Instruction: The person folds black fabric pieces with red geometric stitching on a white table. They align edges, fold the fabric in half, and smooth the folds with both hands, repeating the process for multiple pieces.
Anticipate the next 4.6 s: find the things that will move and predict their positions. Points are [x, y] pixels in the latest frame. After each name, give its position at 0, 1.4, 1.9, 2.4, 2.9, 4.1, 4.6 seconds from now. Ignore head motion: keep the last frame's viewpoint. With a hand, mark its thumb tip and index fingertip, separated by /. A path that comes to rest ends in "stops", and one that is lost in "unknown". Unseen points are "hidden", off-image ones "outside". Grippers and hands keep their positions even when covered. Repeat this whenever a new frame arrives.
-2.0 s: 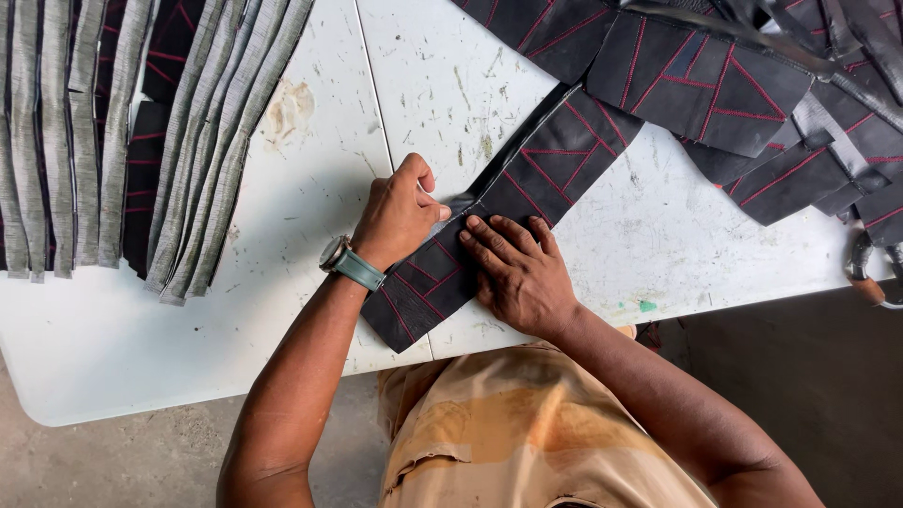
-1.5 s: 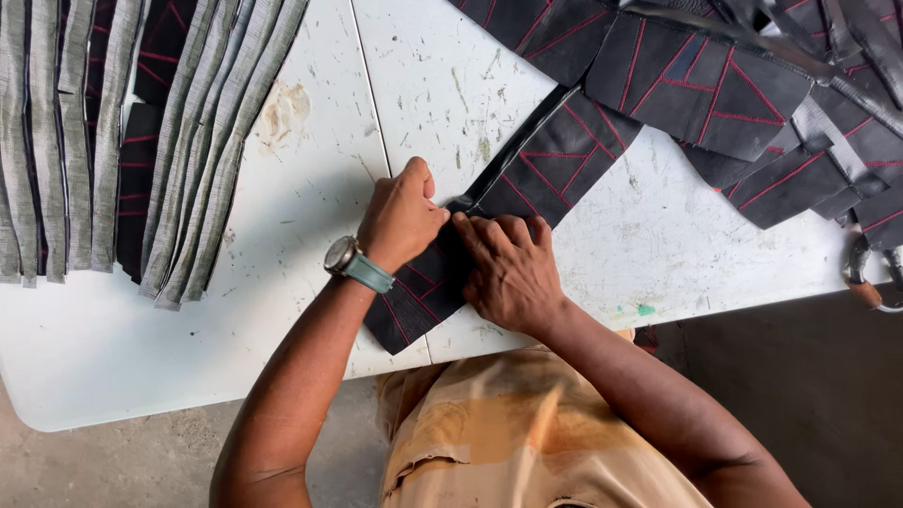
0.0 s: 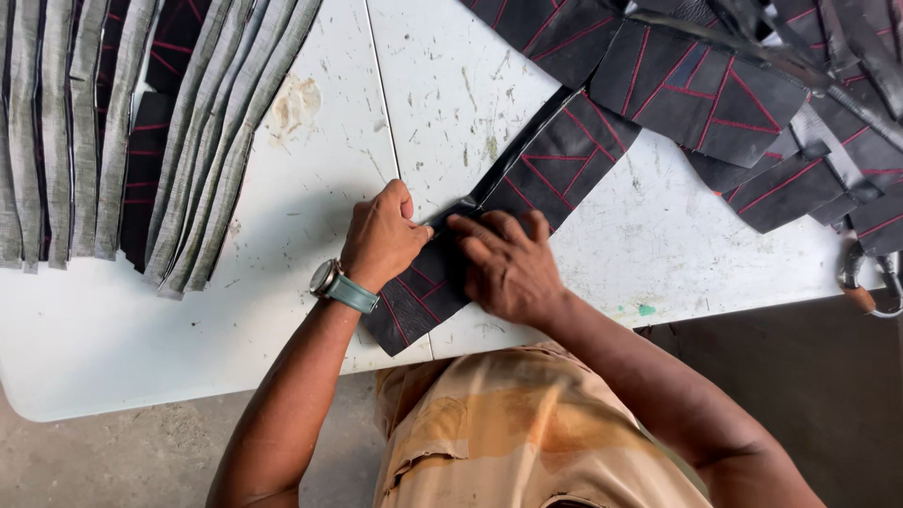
black two-panel fabric strip with red stitching: [497, 216] [511, 209] [510, 215] [505, 214] [508, 210] [523, 207] [520, 209]
left hand: [426, 227]/[402, 215] [426, 223]/[406, 206] [411, 260]/[401, 227] [398, 252]/[369, 249] [425, 274]/[411, 255] [437, 255]/[423, 257] [435, 253]/[422, 258]
right hand: [472, 269]/[466, 235] [456, 274]/[442, 228] [457, 293]/[432, 258] [452, 298]/[431, 261] [478, 283]/[465, 252] [462, 304]/[447, 270] [459, 305]/[444, 271]

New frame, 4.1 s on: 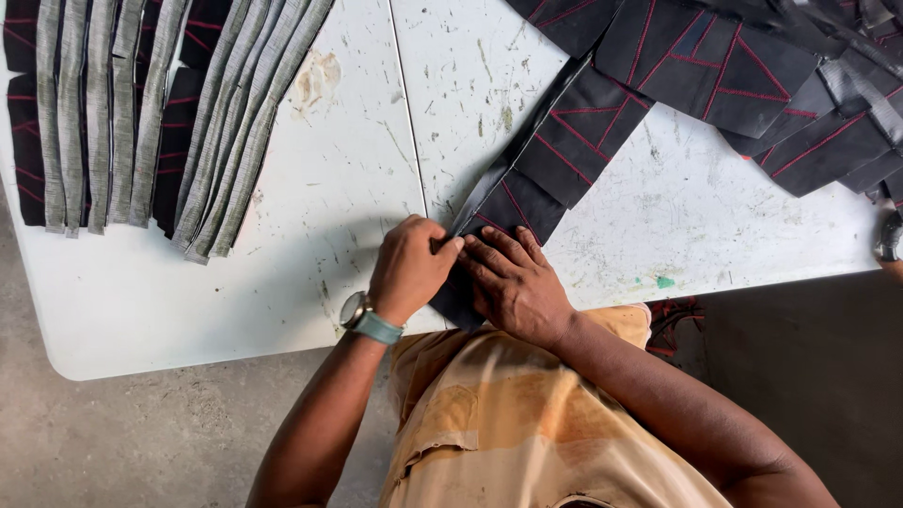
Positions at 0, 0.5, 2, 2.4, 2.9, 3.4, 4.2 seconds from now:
black two-panel fabric strip with red stitching: [538, 188] [535, 190] [536, 193] [533, 190] [536, 190] [516, 187] [507, 202]
left hand: [451, 236]/[438, 239] [450, 234]/[436, 239] [419, 269]/[396, 283] [406, 270]/[393, 281] [407, 274]/[390, 291] [405, 275]/[382, 286] [444, 274]/[457, 225]
right hand: [475, 285]/[461, 251] [473, 286]/[458, 251] [462, 290]/[435, 261] [458, 296]/[434, 266] [448, 300]/[416, 267] [487, 227]/[470, 182] [584, 114]/[609, 39]

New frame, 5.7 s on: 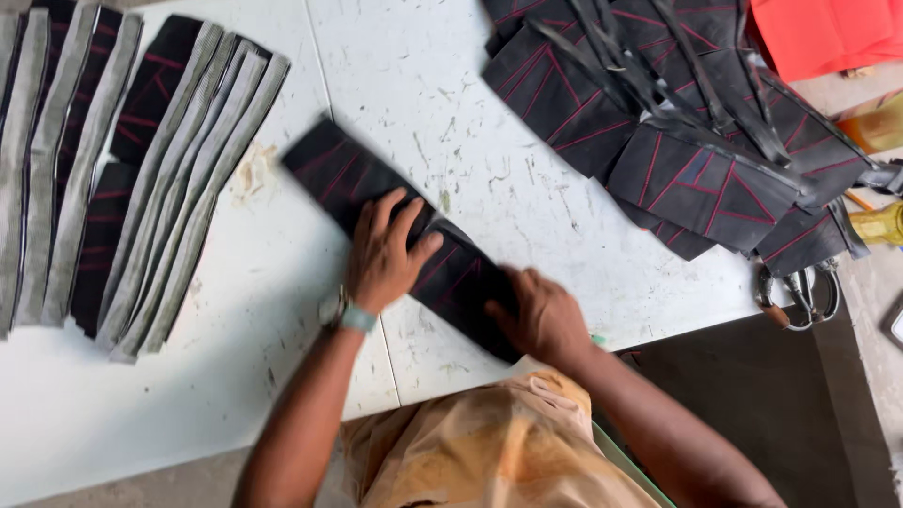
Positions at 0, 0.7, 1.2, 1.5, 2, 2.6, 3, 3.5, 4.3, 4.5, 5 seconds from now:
black two-panel fabric strip with red stitching: [412, 243] [445, 265] [451, 270] [452, 257] [455, 247] [455, 244] [453, 250] [457, 240] [456, 245] [460, 243] [465, 249]
left hand: [437, 240]/[417, 206] [458, 183]/[458, 146] [439, 177]/[413, 116] [442, 237]/[417, 153] [445, 248]/[425, 167] [446, 242]/[420, 158] [443, 235]/[428, 159] [451, 236]/[422, 156] [453, 238]/[418, 151] [455, 237]/[417, 148] [457, 248]/[423, 158]
right hand: [490, 301]/[501, 261] [462, 294]/[456, 260] [462, 298]/[459, 259] [421, 227]/[423, 173] [377, 88]/[381, 26] [394, 148]/[395, 92] [395, 217]/[386, 165] [386, 124]/[388, 63] [404, 170]/[397, 111] [450, 287]/[437, 237] outside

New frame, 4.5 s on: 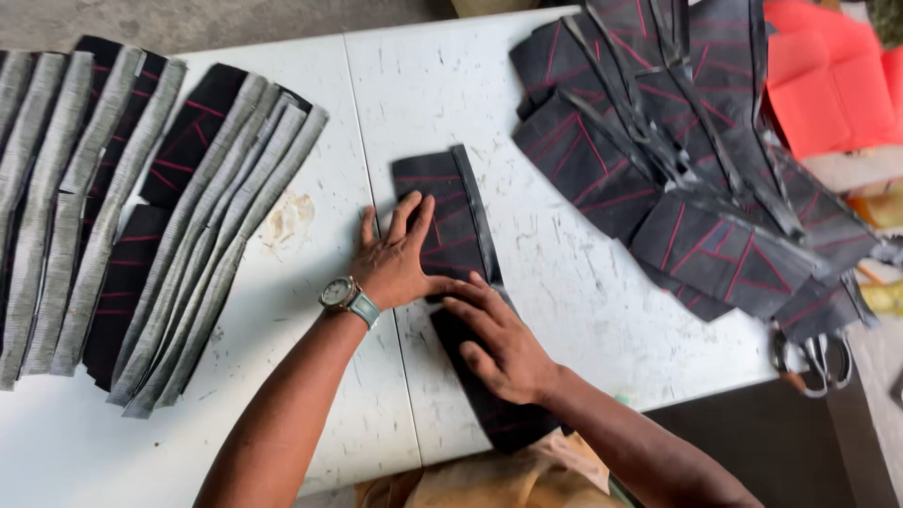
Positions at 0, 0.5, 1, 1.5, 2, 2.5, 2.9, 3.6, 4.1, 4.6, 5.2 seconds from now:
black two-panel fabric strip with red stitching: [466, 294] [467, 299] [459, 290] [443, 205] [433, 201] [432, 201] [438, 209] [435, 195] [439, 194] [439, 204] [447, 191]
left hand: [457, 286]/[422, 197] [459, 298]/[427, 207] [447, 272]/[425, 188] [478, 312]/[444, 219] [482, 289]/[450, 216] [482, 288]/[438, 200] [484, 287]/[428, 198] [477, 268]/[434, 193] [518, 321]/[466, 226] [524, 337]/[462, 234] [510, 344]/[467, 232]
right hand: [459, 340]/[445, 288] [413, 53]/[427, 10] [510, 123]/[511, 93] [519, 273]/[490, 265] [559, 172]/[535, 166] [450, 144]/[438, 144] [451, 124]/[434, 141] [539, 99]/[513, 108] [530, 222]/[510, 215] [453, 120]/[432, 130] [540, 360]/[531, 326]

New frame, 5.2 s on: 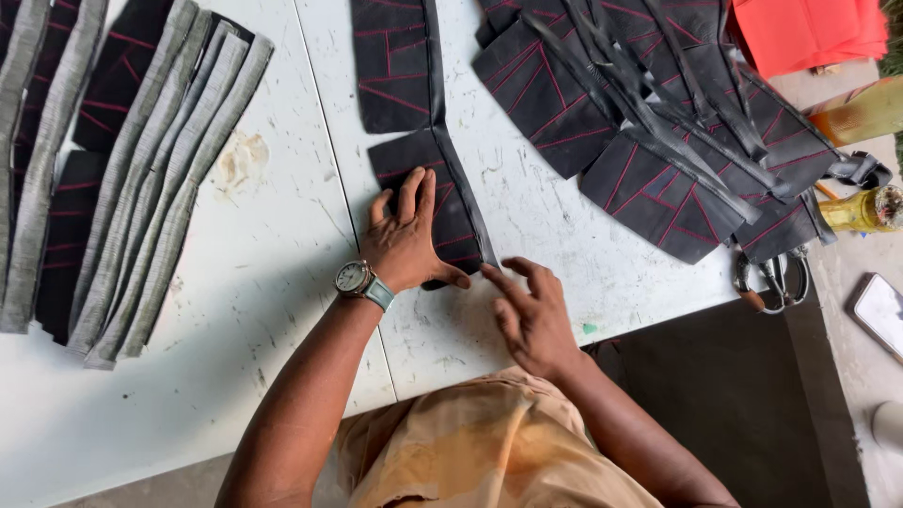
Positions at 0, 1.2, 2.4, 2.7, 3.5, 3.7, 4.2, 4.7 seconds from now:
black two-panel fabric strip with red stitching: [404, 133] [413, 150] [410, 151] [410, 144] [412, 146] stops
right hand: [499, 307]/[491, 274] [483, 334]/[482, 278] [483, 251]/[488, 243] [483, 247]/[492, 241] [481, 242]/[494, 245] [486, 246]/[496, 248] [492, 292]/[513, 276] [496, 273]/[500, 269]

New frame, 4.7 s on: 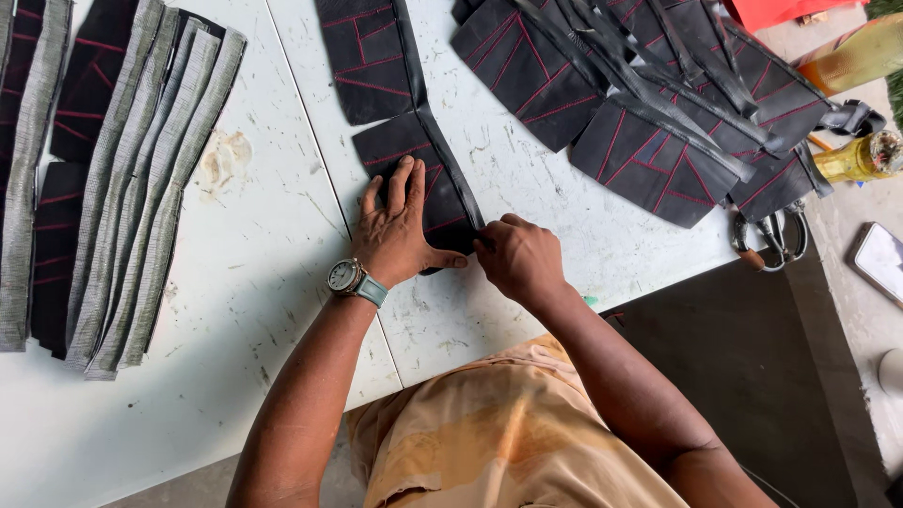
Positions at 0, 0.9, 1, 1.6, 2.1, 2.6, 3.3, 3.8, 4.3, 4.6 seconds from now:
black two-panel fabric strip with red stitching: [387, 120] [382, 121] [382, 117] [382, 118] [378, 119] [377, 123] [376, 125] [375, 126] [374, 125] [399, 146]
left hand: [466, 270]/[414, 158] [458, 285]/[415, 166] [457, 282]/[420, 167] [454, 280]/[419, 167] [454, 278]/[417, 166] [458, 261]/[424, 170] [454, 259]/[415, 172] [452, 257]/[414, 169] [455, 268]/[421, 182] [438, 218]/[404, 130]
right hand: [479, 244]/[483, 239] [531, 210]/[536, 215] [564, 206]/[561, 219] [471, 247]/[477, 240] [472, 234]/[482, 232] [540, 215]/[549, 222] [523, 276]/[533, 273] [493, 259]/[499, 247] [512, 291]/[509, 277] [456, 219]/[451, 173]

